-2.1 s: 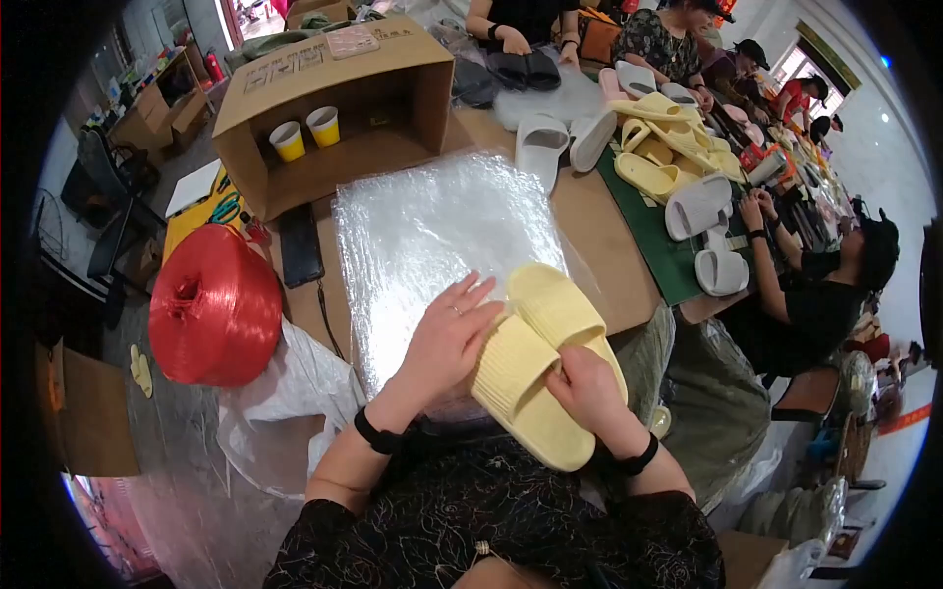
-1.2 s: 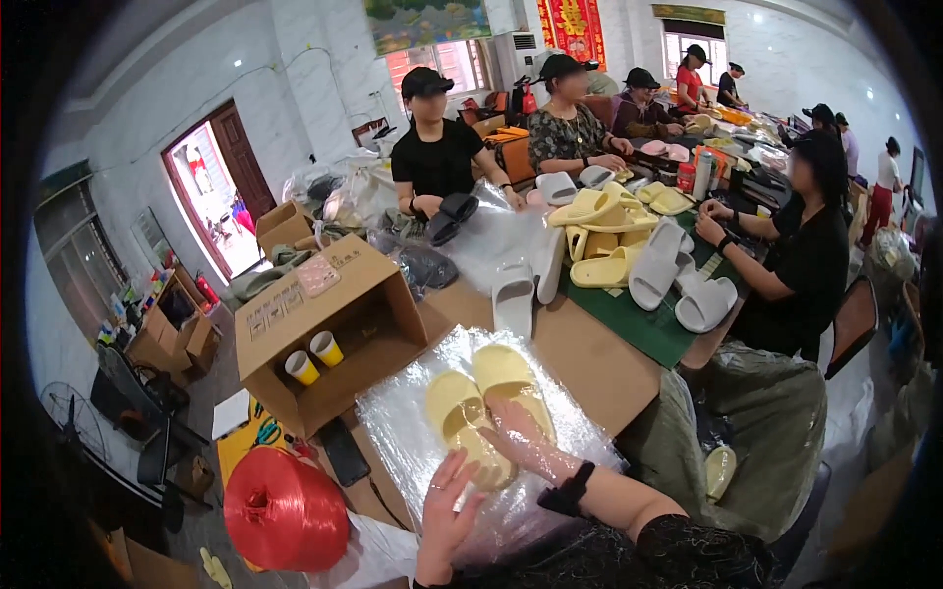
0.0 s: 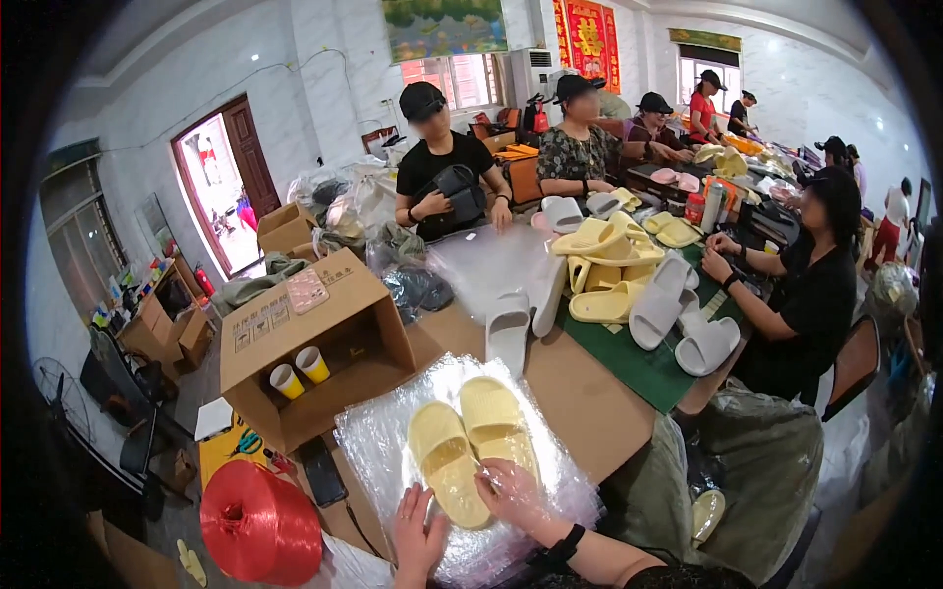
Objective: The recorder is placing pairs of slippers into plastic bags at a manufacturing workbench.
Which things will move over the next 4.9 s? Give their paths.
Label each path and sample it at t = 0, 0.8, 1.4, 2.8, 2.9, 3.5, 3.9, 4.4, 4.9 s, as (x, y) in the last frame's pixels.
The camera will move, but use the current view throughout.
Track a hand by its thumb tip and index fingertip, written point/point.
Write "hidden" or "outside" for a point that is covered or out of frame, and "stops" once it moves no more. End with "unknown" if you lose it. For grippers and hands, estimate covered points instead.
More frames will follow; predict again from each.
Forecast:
yellow paper cup: (312, 365) (312, 365) (312, 365) (319, 369) (317, 367) (350, 409) (409, 517) (413, 532) (403, 520)
left hand: (442, 519)/(428, 493) (446, 511)/(430, 485) (378, 477)/(345, 445) (330, 365)/(301, 359) (330, 365)/(300, 358) (361, 420)/(339, 395) (426, 540)/(390, 488) (431, 555)/(403, 509) (443, 549)/(405, 504)
right hand: (480, 479)/(483, 468) (492, 475)/(494, 468) (489, 476)/(491, 468) (497, 488)/(494, 479) (496, 488)/(493, 479) (487, 477)/(489, 472) stops

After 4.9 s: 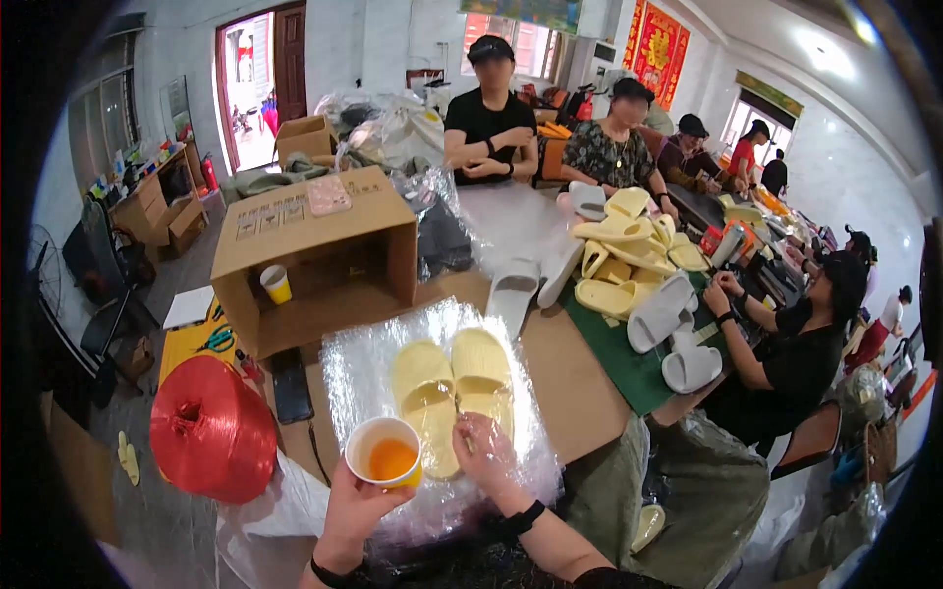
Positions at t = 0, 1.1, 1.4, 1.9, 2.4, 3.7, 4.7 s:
yellow paper cup: (386, 455) (515, 584) outside (508, 575) (503, 565) (515, 573) (346, 300)
left hand: (413, 495)/(382, 438) outside/(542, 540) outside/(504, 552) (521, 588)/(472, 577) outside outside (356, 317)/(341, 292)

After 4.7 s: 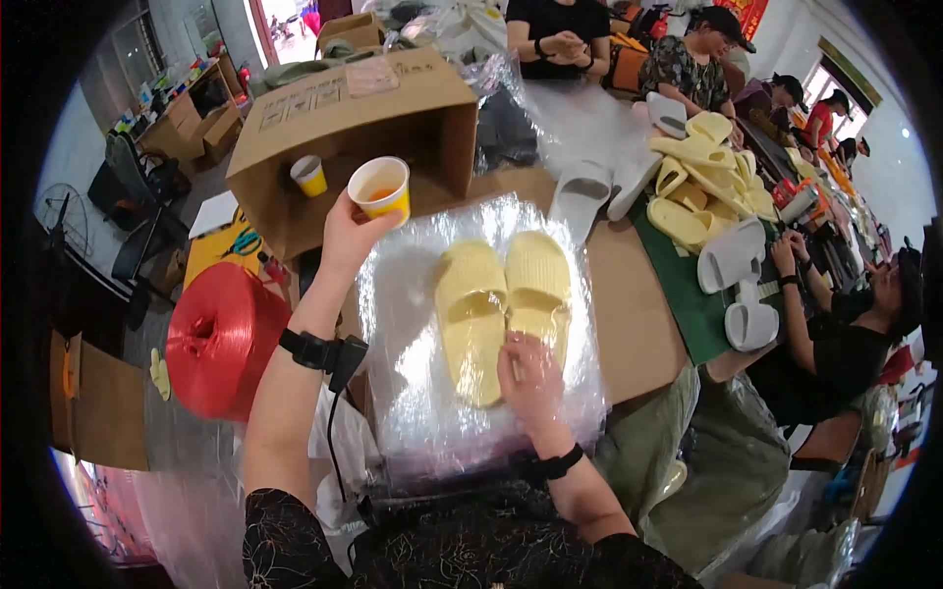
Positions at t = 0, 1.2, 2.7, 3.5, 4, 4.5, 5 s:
pair of yellow slippers: (504, 314) (504, 319) (505, 316) (523, 319) (753, 436) (678, 413) hidden
yellow paper cup: (382, 193) (357, 164) stops
clear plastic bag: (486, 331) (486, 324) (487, 335) (500, 334) (752, 444) (676, 420) hidden
left hand: (395, 214)/(379, 185) (372, 173)/(340, 161) (463, 394)/(438, 342) (458, 402)/(434, 348) (448, 402)/(432, 350) stops
right hand: (508, 353)/(509, 349) (504, 372)/(508, 365) (523, 327)/(542, 322) (524, 318)/(532, 321) (756, 438)/(755, 445) (671, 420)/(682, 412) (724, 309)/(740, 298)

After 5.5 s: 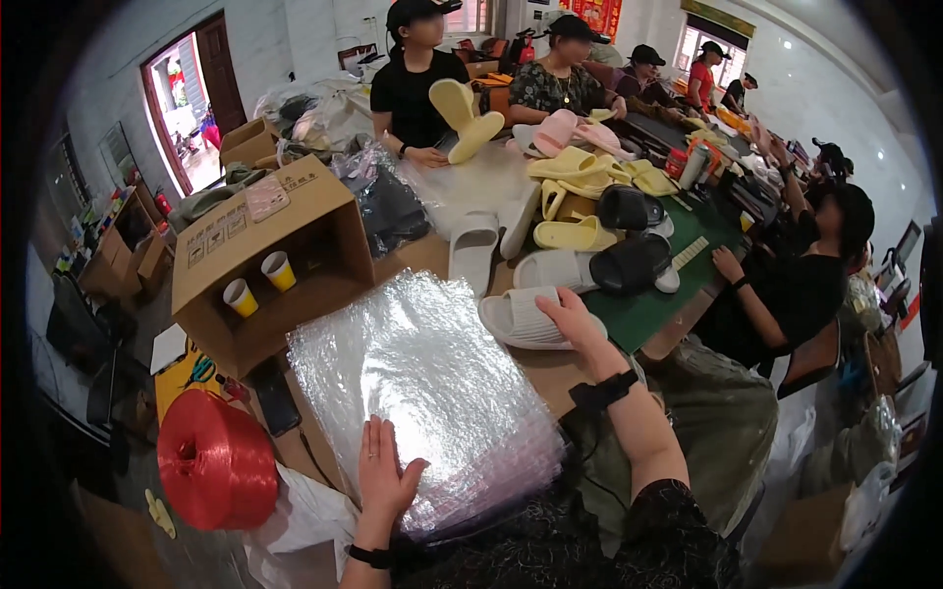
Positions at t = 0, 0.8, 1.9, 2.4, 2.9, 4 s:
light grey slipper: (539, 320) (563, 333) (410, 417) (434, 400) (440, 398) (575, 434)
light grey slipper: (560, 271) (560, 271) (462, 365) (486, 354) (482, 358) (593, 381)
right hand: (538, 299)/(540, 294) (548, 313)/(569, 287) (426, 398)/(442, 360) (452, 376)/(464, 360) (460, 376)/(469, 364) (593, 413)/(594, 389)

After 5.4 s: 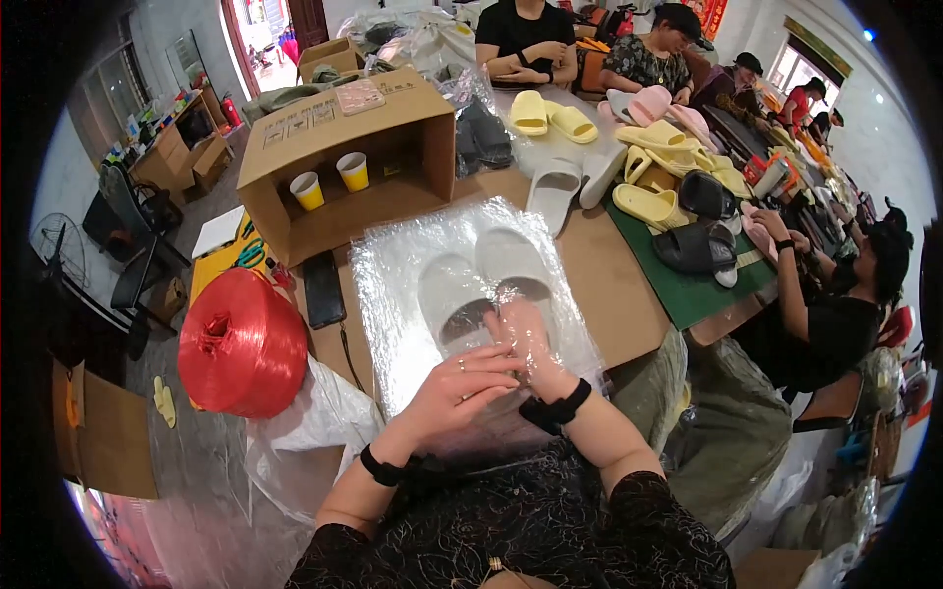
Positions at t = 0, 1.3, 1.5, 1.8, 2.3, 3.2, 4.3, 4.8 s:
light grey slipper: (460, 312) (461, 303) (457, 290) stops
left hand: (503, 390)/(517, 383) (444, 377)/(425, 331) (443, 376)/(426, 332) (438, 372)/(428, 333) (430, 371)/(428, 334) stops
right hand: (491, 310)/(501, 307) (493, 366)/(507, 311) (493, 361)/(504, 322) (519, 358)/(521, 330) (539, 337)/(543, 314) unknown

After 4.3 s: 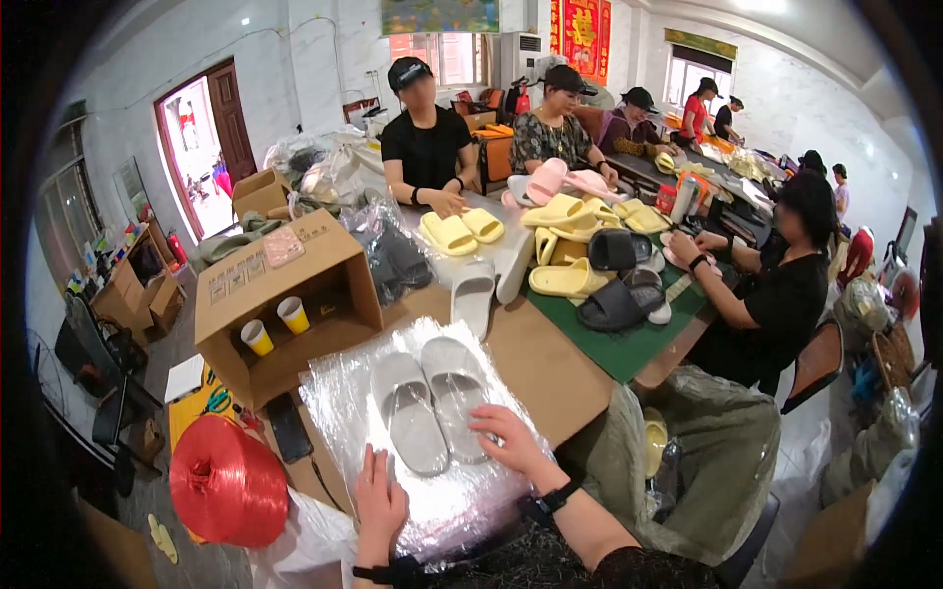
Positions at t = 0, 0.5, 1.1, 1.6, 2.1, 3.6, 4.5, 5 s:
light grey slipper: (410, 412) (410, 412) (410, 412) (410, 412) (410, 413) (587, 375) (660, 468) (680, 461)
light grey slipper: (460, 396) (460, 396) (460, 396) (460, 396) (457, 387) (593, 401) (673, 481) hidden
clear plastic bag: (430, 430) (430, 430) (430, 430) (430, 430) (429, 430) (588, 401) (663, 477) (680, 464)
right hand: (482, 439)/(473, 428) (484, 433)/(475, 423) (497, 430)/(487, 412) (489, 421)/(485, 415) (426, 400)/(450, 396) (606, 400)/(604, 403) (687, 457)/(692, 466) (628, 379)/(633, 370)

